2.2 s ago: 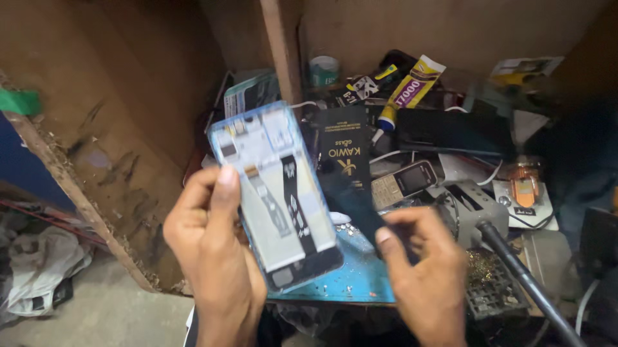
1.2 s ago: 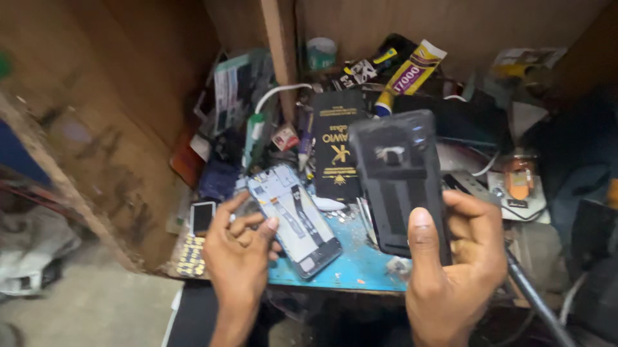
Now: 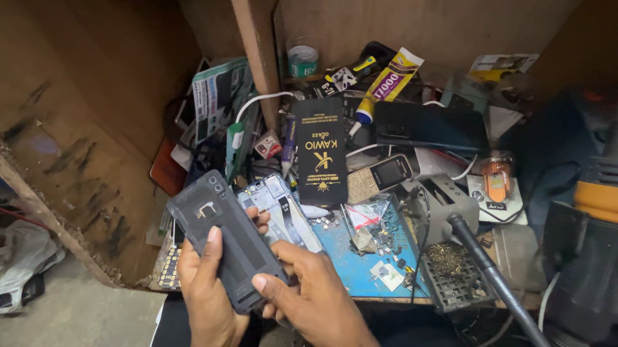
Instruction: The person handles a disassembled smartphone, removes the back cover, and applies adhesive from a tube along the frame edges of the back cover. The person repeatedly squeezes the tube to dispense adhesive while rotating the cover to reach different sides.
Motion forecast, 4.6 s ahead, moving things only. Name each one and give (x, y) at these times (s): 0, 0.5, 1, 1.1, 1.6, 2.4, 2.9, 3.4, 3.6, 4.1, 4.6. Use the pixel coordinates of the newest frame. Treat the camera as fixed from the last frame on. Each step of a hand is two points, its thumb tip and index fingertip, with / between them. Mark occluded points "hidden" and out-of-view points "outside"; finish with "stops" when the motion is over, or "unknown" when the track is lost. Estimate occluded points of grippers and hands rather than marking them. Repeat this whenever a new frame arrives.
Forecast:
black phone back cover: (228, 241) (232, 232) (220, 225) (225, 226) (234, 232) (257, 251) (242, 243) (236, 235) (222, 236) (213, 239) (220, 241)
black G-21 adhesive tube: (342, 79) (342, 79) (342, 79) (342, 79) (342, 79) (342, 79) (342, 79) (342, 79) (342, 79) (342, 79) (328, 71)
left hand: (212, 230)/(228, 211) (219, 226)/(236, 204) (215, 226)/(233, 207) (226, 226)/(242, 210) (261, 241)/(271, 228) (281, 258)/(290, 230) (245, 240)/(273, 223) (229, 235)/(246, 209) (224, 233)/(253, 205) (220, 235)/(250, 205) (241, 246)/(261, 213)
right hand: (253, 280)/(255, 276) (254, 285)/(254, 284) (303, 249)/(312, 259) (293, 246)/(298, 231) (293, 244)/(290, 232) (307, 225)/(308, 208) (314, 217)/(308, 207) (323, 219)/(306, 214) (311, 210)/(303, 200) (323, 94)/(328, 63) (329, 71)/(317, 47)

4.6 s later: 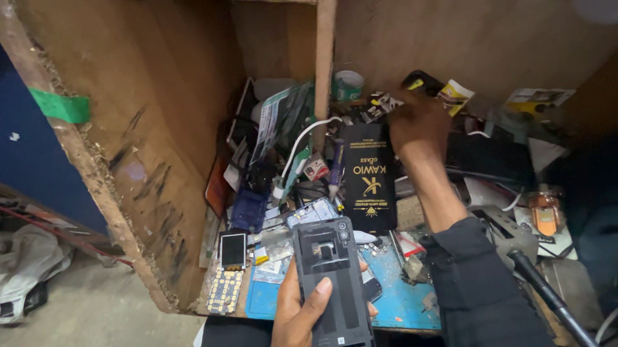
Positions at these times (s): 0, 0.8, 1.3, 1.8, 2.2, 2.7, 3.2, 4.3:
black phone back cover: (331, 284) (345, 300) outside outside stops
black G-21 adhesive tube: (384, 103) (437, 251) outside outside outside outside outside (378, 298)
small black tube cap: hidden (493, 185) (424, 277) (377, 341) (371, 345) (352, 316) (358, 305) hidden
left hand: (324, 282)/(330, 245) (343, 295)/(298, 232) (345, 307)/(297, 243) (374, 341)/(368, 299) (369, 338)/(382, 317) (338, 321)/(367, 307) (352, 303)/(370, 302) (356, 248)/(372, 248)
right hand: (401, 108)/(391, 84) (485, 273)/(471, 249) outside outside outside outside/(388, 336) (392, 344)/(378, 323) (402, 291)/(382, 270)

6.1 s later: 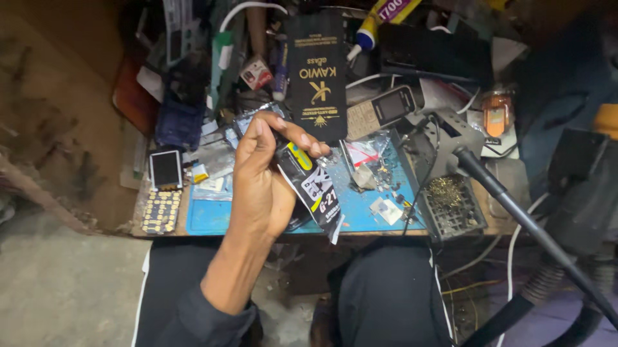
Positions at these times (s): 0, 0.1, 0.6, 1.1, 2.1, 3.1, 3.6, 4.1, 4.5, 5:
black G-21 adhesive tube: (312, 188) (313, 186) (316, 150) (292, 140) (323, 140) (333, 157) (320, 147) (343, 165) (337, 144) (343, 146)
small black tube cap: hidden hidden hidden (259, 81) (296, 107) hidden hidden hidden hidden hidden
left hand: (259, 124)/(281, 129) (258, 121)/(281, 127) (264, 64)/(295, 69) (235, 57)/(279, 55) (289, 75)/(318, 89) (295, 88)/(296, 77) (286, 70)/(291, 65) (286, 105)/(315, 130) (288, 88)/(312, 107) (300, 89)/(299, 81)
right hand: (455, 319)/(447, 310) (447, 308)/(439, 300) (351, 140)/(349, 131) (289, 126)/(280, 129) (315, 134)/(308, 122) (331, 128)/(315, 159) (316, 128)/(312, 131) (348, 134)/(316, 173) (330, 131)/(327, 127) (328, 136)/(325, 128)

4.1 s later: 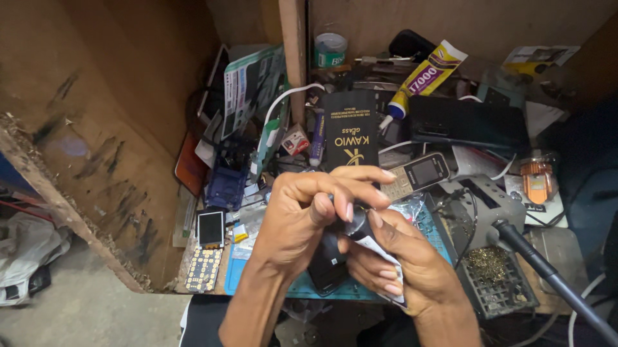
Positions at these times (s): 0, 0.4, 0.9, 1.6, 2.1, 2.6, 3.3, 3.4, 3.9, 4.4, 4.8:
black phone back cover: (328, 258) (328, 258) (328, 258) (328, 258) (328, 258) (328, 258) (344, 254) (338, 248) stops
black G-21 adhesive tube: (375, 251) (369, 226) (374, 228) (392, 231) (382, 233) (384, 236) (375, 227) (368, 231) (422, 222) (442, 207) (433, 213)
small black tube cap: hidden hidden hidden (293, 168) (239, 266) (231, 263) (222, 275) stops
left hand: (325, 207)/(349, 220) (325, 182)/(345, 192) (336, 186)/(334, 171) (287, 189)/(280, 181) (255, 273)/(243, 255) (244, 289)/(222, 267) (315, 219)/(284, 192) (315, 221)/(280, 191) (318, 219)/(276, 196) (320, 218)/(302, 187) (320, 219)/(304, 188)
right hand: (379, 216)/(348, 249) (362, 213)/(358, 204) (360, 215)/(357, 204) (382, 207)/(370, 198) (371, 210)/(362, 200) (374, 214)/(362, 204) (385, 219)/(381, 199) (387, 221)/(369, 195) (390, 209)/(385, 184) (404, 203)/(394, 177) (404, 199)/(382, 191)

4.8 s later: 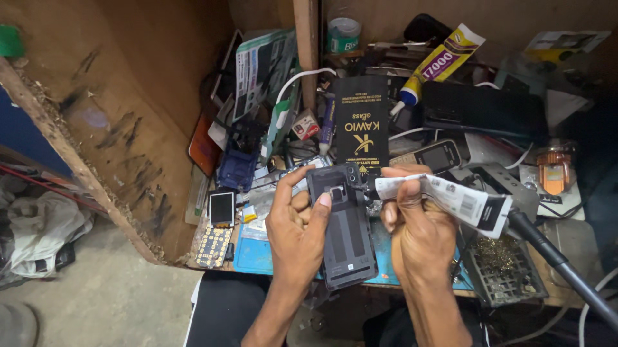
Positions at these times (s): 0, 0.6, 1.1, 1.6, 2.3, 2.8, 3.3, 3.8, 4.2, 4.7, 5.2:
black phone back cover: (342, 226) (345, 226) (346, 226) (347, 225) (349, 229) (356, 231) stops
black G-21 adhesive tube: (440, 196) (430, 188) (431, 188) (431, 190) (428, 197) (427, 199) (433, 203) (427, 204) (426, 207) (430, 207) (423, 209)
left hand: (328, 199)/(313, 168) (329, 198)/(315, 170) (329, 198)/(315, 170) (327, 199)/(312, 171) (333, 203)/(318, 175) (338, 206)/(338, 182) (342, 206)/(346, 190) (344, 208)/(349, 190) (347, 209)/(351, 201) (347, 208)/(349, 188) (345, 206)/(348, 185)
right hand: (411, 181)/(390, 174) (424, 186)/(422, 153) (431, 176)/(398, 166) (400, 179)/(382, 166) (408, 184)/(392, 172) (386, 192)/(375, 173) (394, 186)/(387, 176) (384, 187)/(379, 176) (381, 188)/(378, 183) (391, 184)/(386, 182) (384, 184)/(379, 181)

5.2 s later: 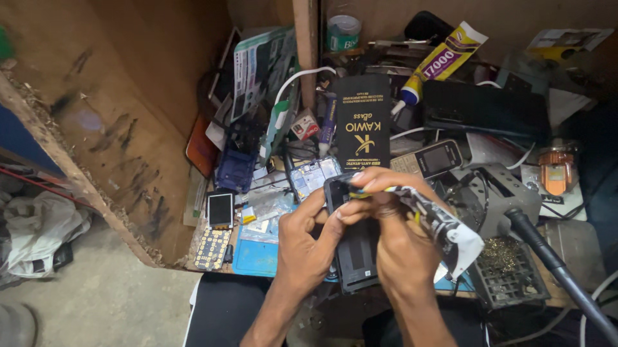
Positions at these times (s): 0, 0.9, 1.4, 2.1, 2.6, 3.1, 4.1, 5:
black phone back cover: (355, 236) (354, 232) (358, 234) (354, 235) (342, 207) (340, 218) (339, 235) (347, 238)
black G-21 adhesive tube: (425, 212) (465, 205) (439, 208) (417, 209) (405, 209) (423, 199) (438, 198) (454, 207)
left hand: (344, 209)/(347, 187) (329, 201)/(346, 189) (329, 204)/(344, 187) (327, 206)/(344, 177) (268, 198)/(314, 185) (276, 184)/(332, 170) (296, 189)/(350, 198) (313, 197)/(359, 207)
right hand: (385, 187)/(379, 183) (419, 182)/(416, 176) (396, 183)/(391, 179) (376, 190)/(367, 185) (359, 198)/(351, 194) (388, 196)/(377, 189) (400, 197)/(390, 185) (406, 199)/(394, 187)

